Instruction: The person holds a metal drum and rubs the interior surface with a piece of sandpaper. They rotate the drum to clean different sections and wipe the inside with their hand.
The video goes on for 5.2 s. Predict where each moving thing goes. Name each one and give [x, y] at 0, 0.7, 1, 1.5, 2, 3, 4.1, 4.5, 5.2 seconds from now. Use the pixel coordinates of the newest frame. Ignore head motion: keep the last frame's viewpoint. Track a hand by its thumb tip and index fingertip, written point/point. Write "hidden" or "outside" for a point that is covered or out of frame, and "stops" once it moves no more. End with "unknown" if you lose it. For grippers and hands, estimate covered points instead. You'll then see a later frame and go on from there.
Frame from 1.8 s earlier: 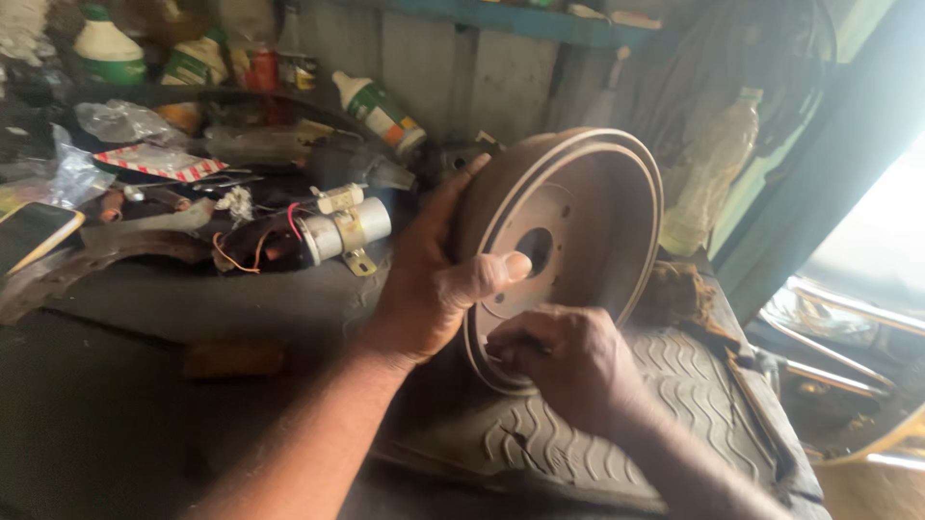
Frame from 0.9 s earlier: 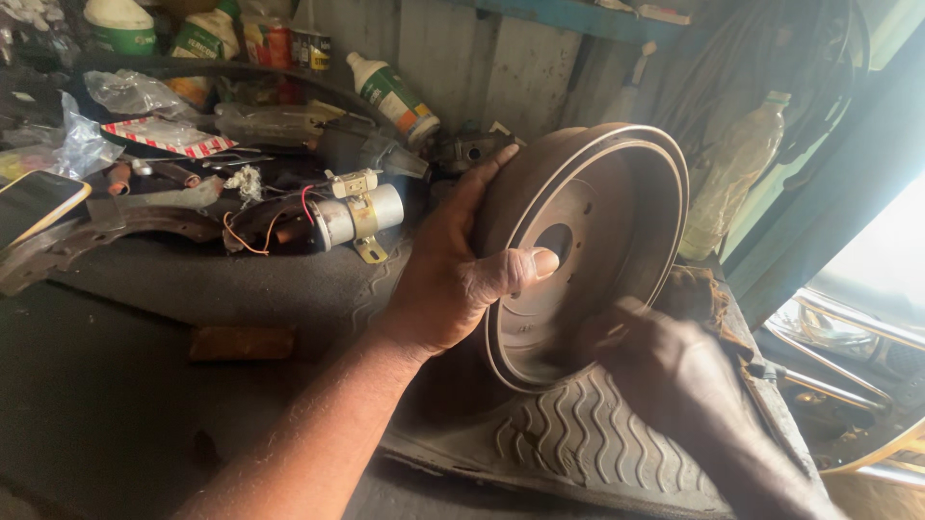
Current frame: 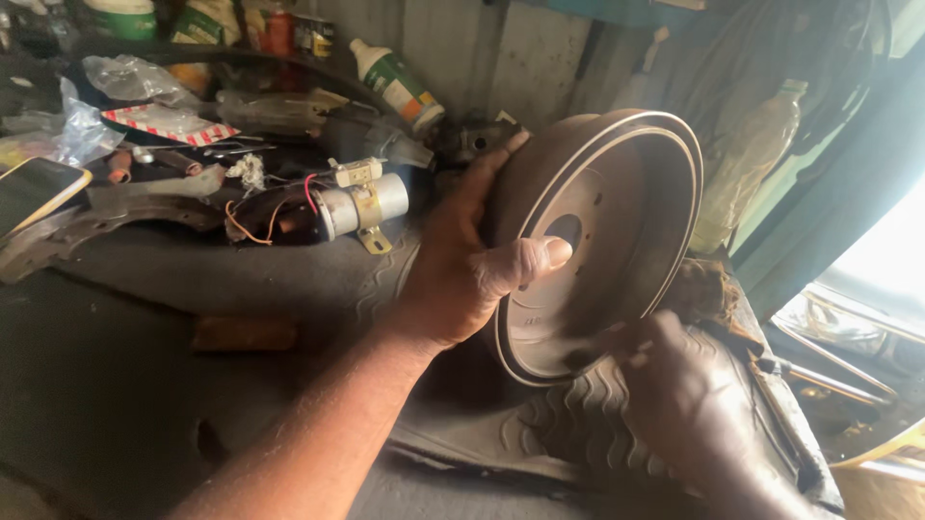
small dark piece of sandpaper: [584, 355] [559, 352] [575, 348] [586, 315] [536, 338] [590, 325] hidden hidden hidden
left hand: [556, 252]/[526, 144] [552, 249]/[530, 145] [560, 251]/[528, 145] [549, 247]/[524, 141] [550, 250]/[527, 142] [586, 266]/[495, 128] [581, 289]/[516, 167] stops
right hand: [630, 365]/[607, 338] [574, 354]/[573, 337] [585, 360]/[583, 331] [604, 325]/[613, 312] [538, 335]/[541, 333] [595, 326]/[595, 319] [610, 282]/[622, 288] [595, 299]/[612, 294] [564, 312]/[573, 295]

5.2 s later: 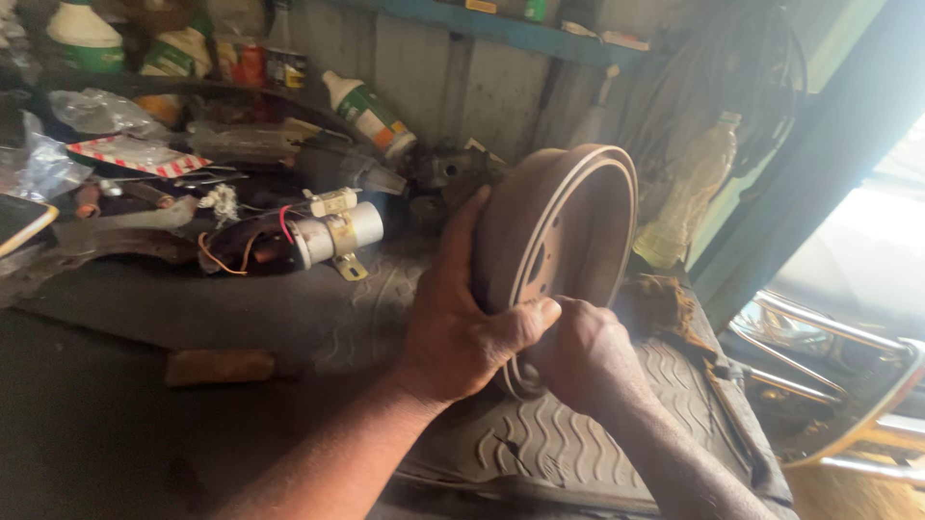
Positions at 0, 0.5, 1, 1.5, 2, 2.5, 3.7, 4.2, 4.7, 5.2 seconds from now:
small dark piece of sandpaper: hidden hidden hidden [604, 289] [505, 361] hidden [483, 356] [490, 370] [532, 348] [572, 327]
left hand: [543, 310]/[485, 193] [548, 305]/[504, 192] [543, 301]/[503, 184] [512, 268]/[483, 170] [512, 275]/[488, 172] [514, 277]/[494, 178] stops
right hand: [534, 333]/[542, 316] [647, 282]/[644, 273] [603, 281]/[602, 272] [625, 291]/[617, 270] [525, 362]/[499, 359] [542, 357]/[518, 354] [492, 356]/[486, 350] [498, 372]/[488, 364] [502, 342]/[498, 333] [589, 331]/[572, 320]

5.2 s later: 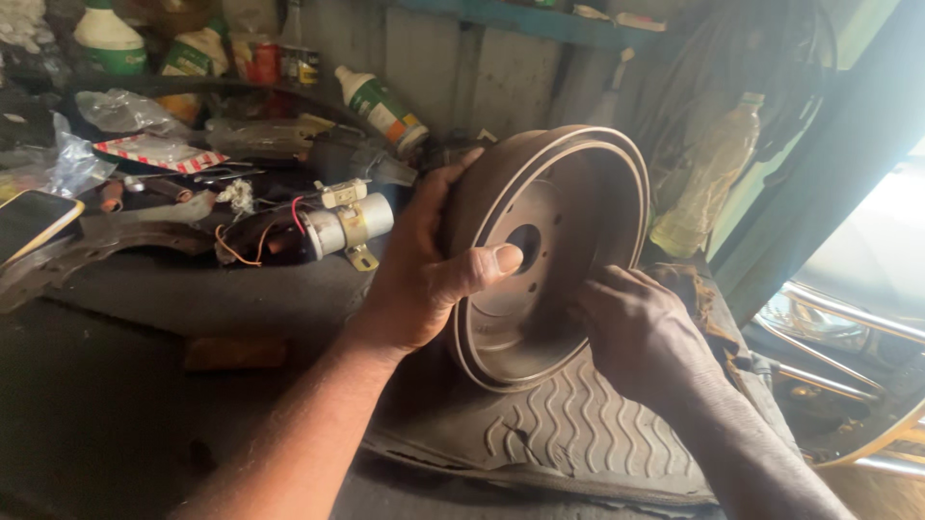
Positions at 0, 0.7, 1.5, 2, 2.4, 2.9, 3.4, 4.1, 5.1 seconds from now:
rusty metal brake drum: [545, 254] [538, 253] [539, 253] [544, 249] [545, 249] [540, 251] [546, 253] [541, 254] [565, 234]
small dark piece of sandpaper: [575, 311] [536, 334] [516, 342] [504, 348] [505, 345] [507, 343] [504, 346] hidden [572, 302]
left hand: [502, 259]/[488, 165] [499, 258]/[486, 166] [498, 255]/[486, 166] [500, 257]/[487, 160] [502, 257]/[488, 161] [496, 253]/[483, 160] [502, 255]/[486, 161] [492, 259]/[484, 160] [549, 216]/[517, 127]
right hand: [592, 314]/[575, 304] [540, 336]/[538, 321] [568, 337]/[568, 330] [523, 370]/[528, 365] [545, 350]/[533, 342] [516, 359]/[533, 368] [514, 360]/[516, 356] [649, 263]/[652, 248] [564, 296]/[585, 304]

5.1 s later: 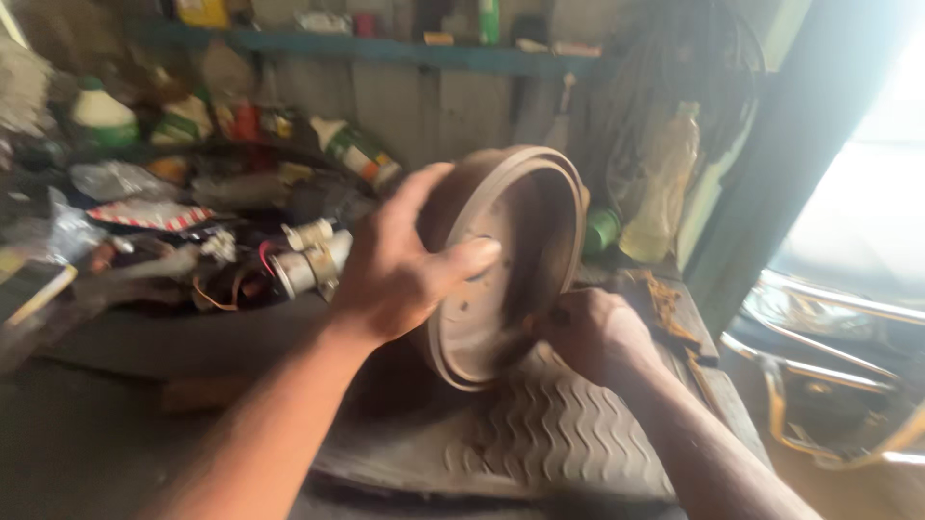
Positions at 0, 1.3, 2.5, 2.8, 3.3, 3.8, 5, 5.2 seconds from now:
rusty metal brake drum: [502, 263] [495, 267] [496, 264] [491, 266] [489, 266] stops
small dark piece of sandpaper: [545, 324] hidden [470, 353] [474, 359] [478, 358] [508, 360] [506, 360] hidden
left hand: [477, 250]/[451, 171] [478, 281]/[451, 183] [463, 277]/[446, 183] [462, 275]/[442, 182] [462, 277]/[443, 183] [451, 277]/[437, 184] [463, 279]/[441, 182] [461, 280]/[440, 184]
right hand: [535, 318]/[560, 324] [511, 321]/[524, 334] [485, 349]/[465, 336] [491, 352]/[474, 346] [490, 362]/[476, 352] [537, 345]/[514, 344] [514, 361]/[515, 365] [553, 312]/[558, 306]

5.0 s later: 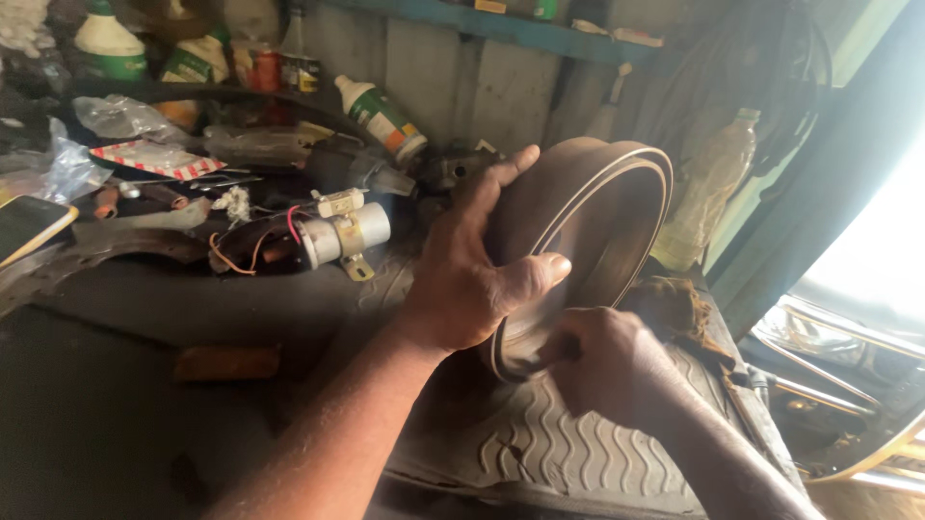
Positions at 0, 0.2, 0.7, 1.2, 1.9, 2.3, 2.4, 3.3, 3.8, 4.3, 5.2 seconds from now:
rusty metal brake drum: [578, 253] [575, 253] [582, 252] [578, 254] [571, 250] [572, 260] [574, 250] [575, 257] [577, 251] [578, 251] [599, 255]
small dark piece of sandpaper: [549, 351] hidden hidden hidden hidden hidden hidden [528, 351] hidden hidden hidden
left hand: [556, 264]/[531, 151] [557, 264]/[531, 153] [564, 265]/[536, 150] [555, 266]/[532, 154] [553, 261]/[529, 152] [553, 263]/[524, 155] [553, 264]/[525, 155] [560, 268]/[532, 152] [560, 263]/[532, 153] [562, 260]/[530, 149] [608, 293]/[555, 153]
right hand: [559, 354]/[558, 357] [603, 307]/[608, 301] [577, 323]/[566, 319] [577, 340]/[558, 328] [577, 353]/[548, 344] [591, 330]/[563, 312] [604, 312]/[577, 295] [571, 352]/[549, 344] [579, 339]/[569, 327] [560, 331]/[556, 323] [636, 283]/[630, 274]

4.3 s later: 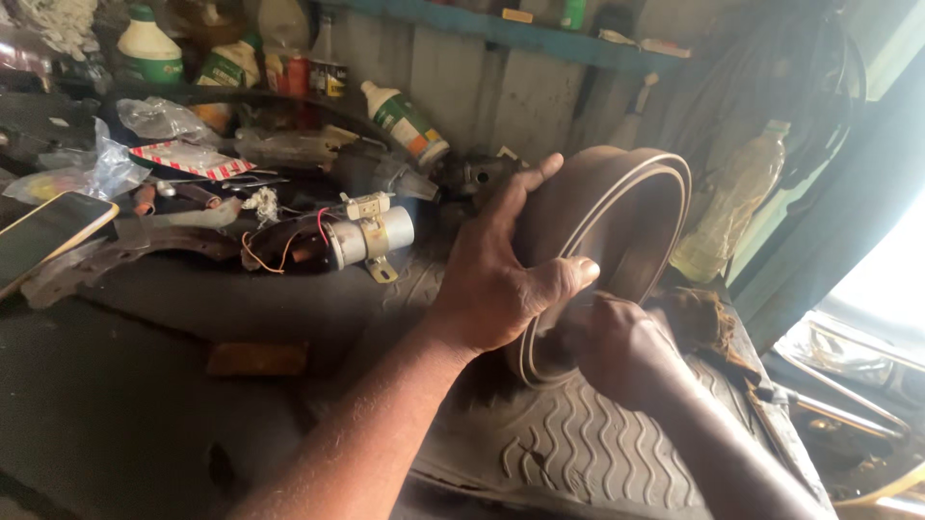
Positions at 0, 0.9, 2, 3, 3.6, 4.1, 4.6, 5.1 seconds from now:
rusty metal brake drum: [600, 260] [620, 264] [611, 273] [639, 274] [636, 278] [634, 279] [628, 276] [632, 285]
small dark piece of sandpaper: hidden hidden hidden [552, 373] [549, 373] [543, 377] [565, 361] [595, 358]
left hand: [584, 269]/[553, 160] [630, 302]/[578, 165] [668, 299]/[583, 157] [611, 318]/[615, 171] [604, 316]/[612, 170] [600, 315]/[611, 168] [592, 309]/[605, 166] [562, 305]/[586, 177]
right hand: [576, 339]/[572, 331] [652, 293]/[646, 284] [654, 258]/[609, 240] [571, 379]/[541, 370] [577, 376]/[541, 356] [550, 376]/[533, 363] [579, 377]/[558, 357] [621, 365]/[593, 342]

